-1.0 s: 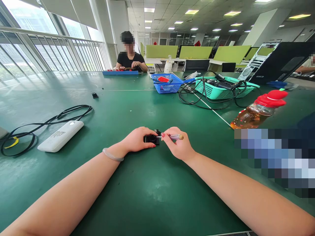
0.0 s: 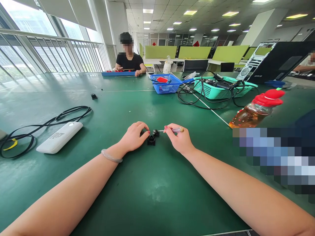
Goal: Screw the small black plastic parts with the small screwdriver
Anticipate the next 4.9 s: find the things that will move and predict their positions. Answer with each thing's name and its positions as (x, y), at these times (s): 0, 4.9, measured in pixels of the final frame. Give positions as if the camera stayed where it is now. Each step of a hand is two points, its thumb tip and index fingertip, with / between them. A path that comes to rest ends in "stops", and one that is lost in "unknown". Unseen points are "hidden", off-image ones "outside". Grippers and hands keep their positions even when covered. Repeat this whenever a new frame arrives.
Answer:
small silver screwdriver: (172, 130) (166, 134)
right hand: (166, 126)/(165, 135) (161, 131)/(164, 139)

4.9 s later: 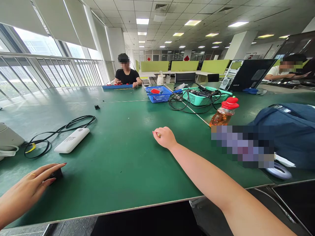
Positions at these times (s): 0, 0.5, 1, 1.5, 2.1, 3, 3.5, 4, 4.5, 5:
small silver screwdriver: (158, 134) (158, 134) (158, 134) (158, 134) (157, 134) (155, 145) (154, 149) (153, 148) (155, 145) (159, 135)
square black plastic part: hidden (57, 174) (65, 170) (75, 165) (143, 137) stops
right hand: (154, 132)/(157, 137) (154, 132)/(157, 137) (154, 132)/(157, 138) (154, 132)/(156, 138) (153, 133)/(154, 137) (151, 144)/(150, 146) (148, 146)/(148, 149) (147, 146)/(148, 147) (150, 144)/(150, 147) (154, 134)/(154, 138)

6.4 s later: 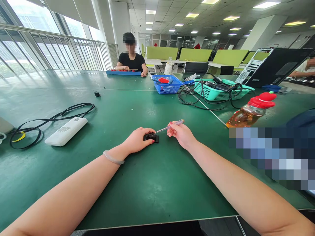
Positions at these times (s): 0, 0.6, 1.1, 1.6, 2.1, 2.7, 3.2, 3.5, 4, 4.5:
small silver screwdriver: (170, 127) (169, 127) (169, 129) (174, 126) (170, 130) (168, 129) (165, 134) (163, 138) (166, 134) (165, 132)
right hand: (169, 122)/(169, 126) (168, 124)/(168, 124) (169, 123)/(171, 124) (171, 124)/(172, 125) (164, 131)/(164, 131) (165, 130)/(165, 125) (160, 136)/(163, 134) (156, 138)/(159, 138) (163, 134)/(163, 135) (160, 134)/(161, 134)

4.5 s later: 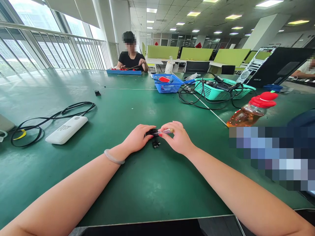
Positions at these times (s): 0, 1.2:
small silver screwdriver: (165, 131) (175, 128)
left hand: (153, 135)/(156, 128) (162, 150)/(161, 138)
right hand: (160, 133)/(161, 133) (173, 123)/(172, 122)

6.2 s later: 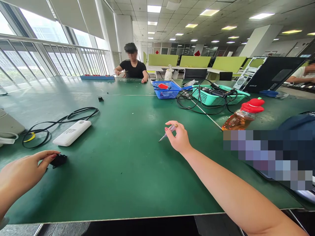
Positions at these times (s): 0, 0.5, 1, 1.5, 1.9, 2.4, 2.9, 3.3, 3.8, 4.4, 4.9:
small silver screwdriver: (168, 132) (168, 132) (168, 133) (168, 132) (168, 132) (168, 132) (168, 132) (168, 134) (161, 141) (158, 148) (162, 139)
square black plastic part: hidden (60, 161) (58, 160) (59, 159) (62, 158) (65, 158) (153, 141) (151, 138) stops
right hand: (166, 128)/(165, 126) (166, 128)/(165, 126) (166, 128)/(165, 126) (165, 129)/(164, 126) (166, 129)/(165, 126) (165, 129)/(164, 127) (168, 128)/(167, 127) (164, 133)/(163, 131) (157, 143)/(155, 141) (154, 150)/(155, 151) (159, 141)/(158, 142)

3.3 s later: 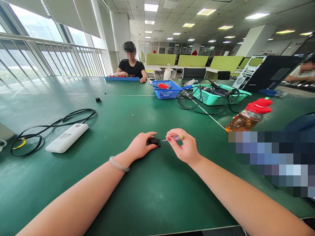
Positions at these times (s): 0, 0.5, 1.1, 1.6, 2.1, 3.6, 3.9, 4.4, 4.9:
small silver screwdriver: (174, 138) (167, 146) (163, 154) (167, 144) (175, 133) (170, 140) (168, 139) (175, 130) (168, 136)
left hand: (156, 146)/(157, 134) (157, 145)/(158, 140) (155, 145)/(157, 136) (156, 145)/(158, 137) (154, 147)/(159, 135) (155, 148)/(159, 138) (156, 145)/(160, 137) (147, 138)/(149, 133) (159, 145)/(158, 133)
right hand: (169, 137)/(168, 135) (162, 149)/(160, 146) (159, 156)/(160, 158) (164, 146)/(162, 148) (172, 131)/(171, 134) (167, 139)/(166, 142) (164, 140)/(164, 142) (173, 129)/(171, 131) (166, 137)/(165, 138)

